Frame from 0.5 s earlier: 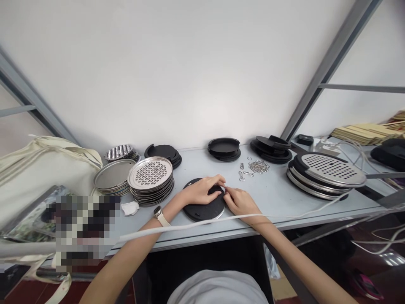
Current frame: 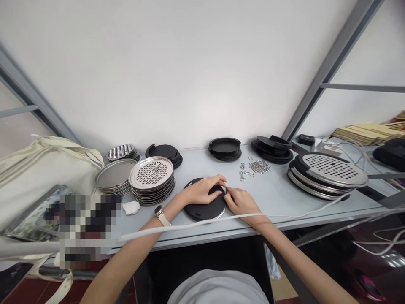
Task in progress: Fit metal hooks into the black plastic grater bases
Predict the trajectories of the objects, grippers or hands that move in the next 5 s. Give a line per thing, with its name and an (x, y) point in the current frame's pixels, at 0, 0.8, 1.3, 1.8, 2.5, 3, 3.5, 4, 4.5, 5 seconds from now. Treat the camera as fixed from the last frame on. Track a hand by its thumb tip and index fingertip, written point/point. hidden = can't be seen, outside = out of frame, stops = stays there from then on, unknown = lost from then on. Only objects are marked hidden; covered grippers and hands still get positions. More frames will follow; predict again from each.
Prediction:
left hand: (221, 194)/(229, 184) (220, 193)/(229, 177) stops

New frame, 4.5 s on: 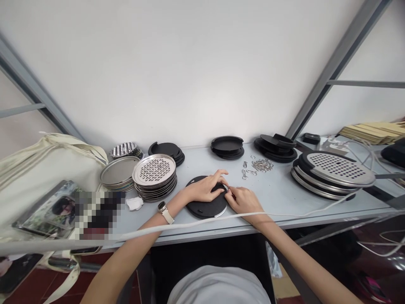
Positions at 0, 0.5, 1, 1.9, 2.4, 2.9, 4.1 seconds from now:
left hand: (222, 191)/(232, 175) (223, 191)/(232, 176) (222, 191)/(230, 174) (223, 191)/(231, 174) (219, 186)/(226, 173) (223, 191)/(229, 181) (224, 192)/(229, 187)

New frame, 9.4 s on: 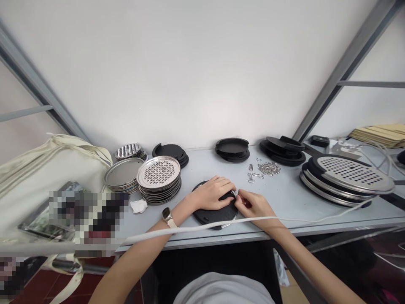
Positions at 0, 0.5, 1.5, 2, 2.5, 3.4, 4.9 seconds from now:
right hand: (237, 199)/(245, 206) (235, 196)/(239, 203) (236, 197)/(242, 204) (235, 195)/(237, 202) (234, 196)/(239, 204) (235, 193)/(238, 200) (236, 195)/(240, 203)

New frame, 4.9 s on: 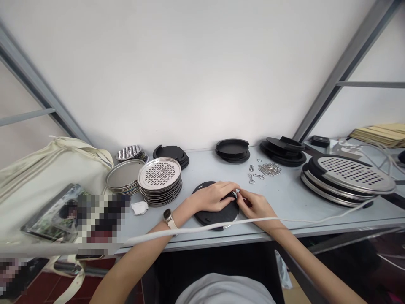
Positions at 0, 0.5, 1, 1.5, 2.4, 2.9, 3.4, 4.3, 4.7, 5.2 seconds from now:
left hand: (234, 199)/(242, 192) (234, 200)/(244, 193) (234, 199)/(244, 192) (234, 200)/(243, 193) (233, 198)/(240, 193) (233, 198)/(239, 192) (233, 198)/(235, 195) stops

